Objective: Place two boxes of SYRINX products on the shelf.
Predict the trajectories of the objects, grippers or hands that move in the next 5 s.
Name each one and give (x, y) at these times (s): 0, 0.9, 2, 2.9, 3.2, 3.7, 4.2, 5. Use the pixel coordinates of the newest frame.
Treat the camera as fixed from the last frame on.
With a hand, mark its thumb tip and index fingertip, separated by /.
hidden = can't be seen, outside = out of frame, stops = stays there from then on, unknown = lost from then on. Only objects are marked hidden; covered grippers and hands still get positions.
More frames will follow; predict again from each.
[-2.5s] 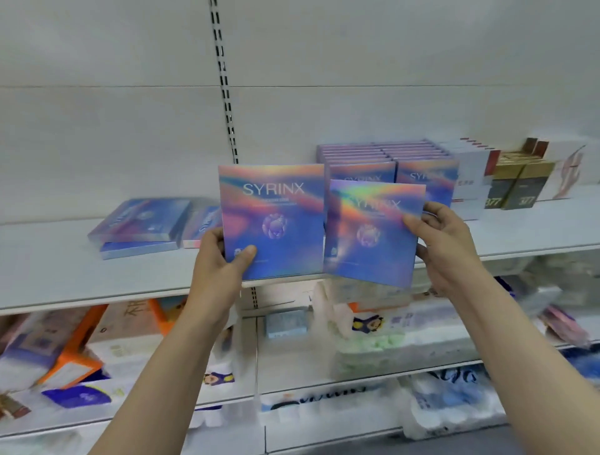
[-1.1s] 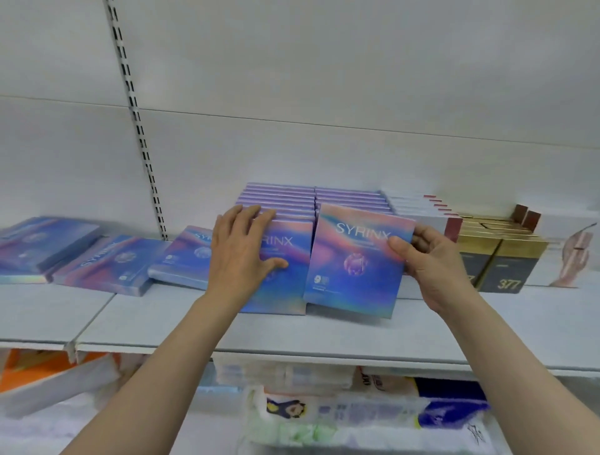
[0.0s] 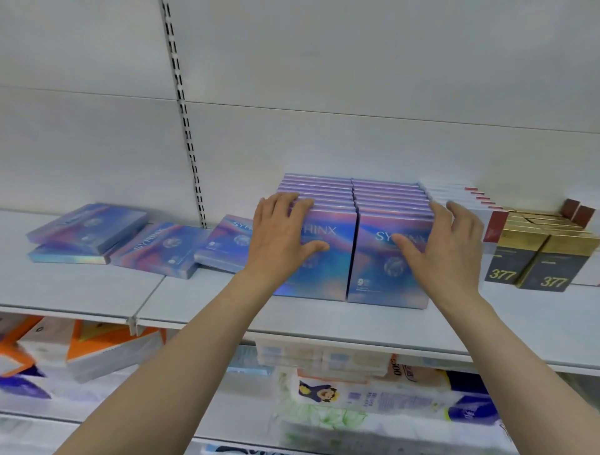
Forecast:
iridescent blue SYRINX box: (392, 262) hidden hidden hidden (376, 258) stops
iridescent blue SYRINX box: (314, 255) (256, 257) (256, 257) (256, 257) (256, 257) hidden hidden hidden
iridescent blue SYRINX box: (89, 227) (90, 226) (111, 205) (136, 190) (192, 196) (278, 251) (312, 265) (314, 261)
iridescent blue SYRINX box: (72, 255) (72, 255) (12, 262) (14, 199) (106, 183) (188, 182) (259, 203) (427, 272)
left hand: (325, 244)/(307, 200) (52, 223)/(42, 221) (0, 272)/(10, 256) outside (72, 199)/(72, 193) (157, 202)/(155, 191) (226, 225)/(218, 211) (332, 275)/(331, 212)
right hand: (396, 236)/(434, 203) (90, 231)/(123, 214) (115, 203)/(131, 201) (145, 189)/(170, 186) (213, 203)/(230, 199) (290, 251)/(318, 245) (329, 258)/(362, 249) (458, 261)/(470, 253)

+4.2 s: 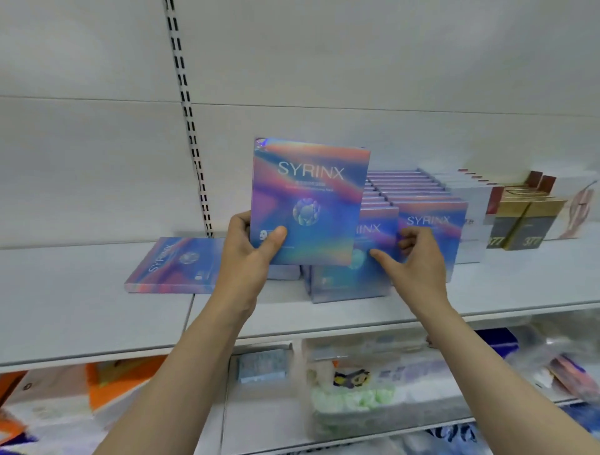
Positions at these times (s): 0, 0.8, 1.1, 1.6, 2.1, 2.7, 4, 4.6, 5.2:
iridescent blue SYRINX box: (307, 203) (446, 248) (422, 248) (419, 251) (423, 251) (435, 244) stops
iridescent blue SYRINX box: (178, 265) (178, 265) (178, 265) (178, 265) (178, 265) (181, 264) (103, 318) (140, 309) (241, 258)
iridescent blue SYRINX box: (284, 272) (284, 272) (284, 272) (284, 272) (284, 272) (260, 248) (206, 284) (309, 269) (360, 271)
left hand: (282, 229)/(265, 216) (372, 264)/(365, 204) (367, 262)/(362, 203) (368, 260)/(361, 203) (364, 243)/(348, 196) (165, 282)/(178, 266) (107, 330)/(36, 324) (120, 337)/(90, 332) (210, 285)/(196, 262)
right hand: (372, 247)/(401, 235) (484, 233)/(488, 226) (454, 230)/(462, 221) (426, 244)/(464, 213) (426, 227)/(475, 195) (235, 262)/(244, 250) (241, 262)/(243, 272) (347, 259)/(356, 254) (390, 267)/(405, 261)

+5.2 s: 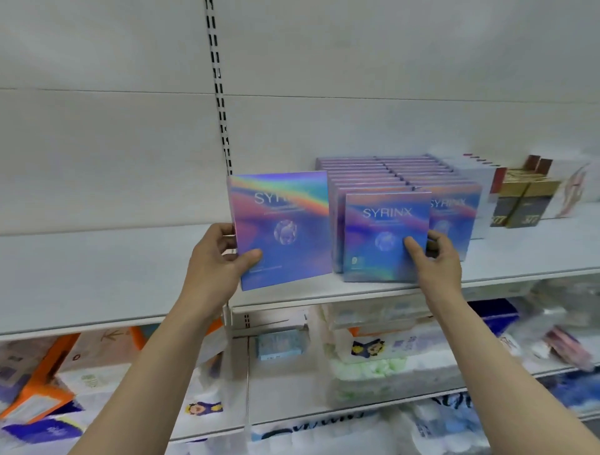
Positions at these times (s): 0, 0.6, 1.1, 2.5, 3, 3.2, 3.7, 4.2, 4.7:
iridescent blue SYRINX box: (281, 229) (413, 220) (460, 225) (442, 231) (448, 230) (449, 230) (449, 231) (444, 233) (448, 231)
iridescent blue SYRINX box: (386, 237) (365, 228) (383, 236) (371, 236) (372, 238) (372, 238) (371, 238) stops
left hand: (258, 250)/(245, 231) (391, 241)/(381, 219) (406, 239)/(393, 196) (397, 229)/(390, 178) (408, 220)/(391, 168) (413, 221)/(391, 166) (418, 220)/(394, 173) (413, 220)/(378, 173) (390, 243)/(394, 172)
right hand: (409, 237)/(421, 233) (452, 206)/(449, 197) (491, 212)/(491, 205) (444, 226)/(463, 203) (427, 209)/(429, 172) (429, 209)/(429, 171) (427, 210)/(422, 171) (420, 213)/(415, 169) (430, 241)/(441, 170)

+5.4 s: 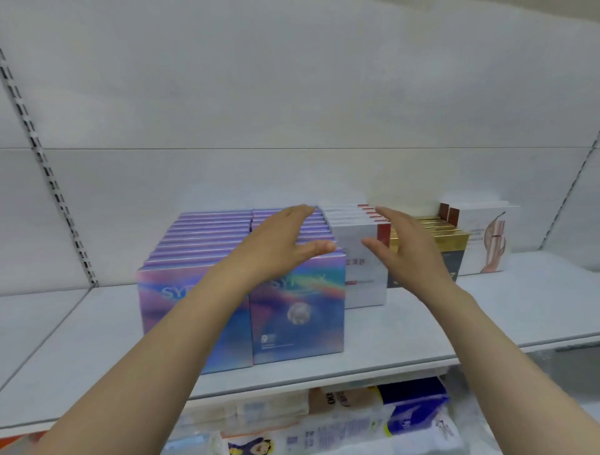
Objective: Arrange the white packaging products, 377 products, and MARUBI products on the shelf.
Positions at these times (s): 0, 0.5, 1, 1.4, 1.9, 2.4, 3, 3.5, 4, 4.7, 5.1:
gold and black 377 box: (449, 258) (449, 258) (449, 258) (439, 261) (435, 264) (432, 263) (431, 260) (436, 262) (436, 262) (434, 261) (429, 261)
left hand: (334, 244)/(316, 203) (363, 245)/(345, 212) (368, 241)/(348, 213) (426, 246)/(407, 219) (446, 244)/(426, 218) (420, 258)/(406, 223) (411, 250)/(405, 221) (478, 222)/(448, 189) (468, 217)/(453, 198) (442, 242)/(421, 230) (432, 240)/(413, 225)
right hand: (364, 237)/(377, 205) (368, 243)/(369, 210) (388, 229)/(392, 199) (444, 248)/(446, 220) (444, 253)/(438, 223) (438, 259)/(429, 218) (433, 256)/(429, 219) (499, 205)/(501, 182) (490, 225)/(493, 200) (452, 249)/(446, 217) (447, 250)/(439, 227)

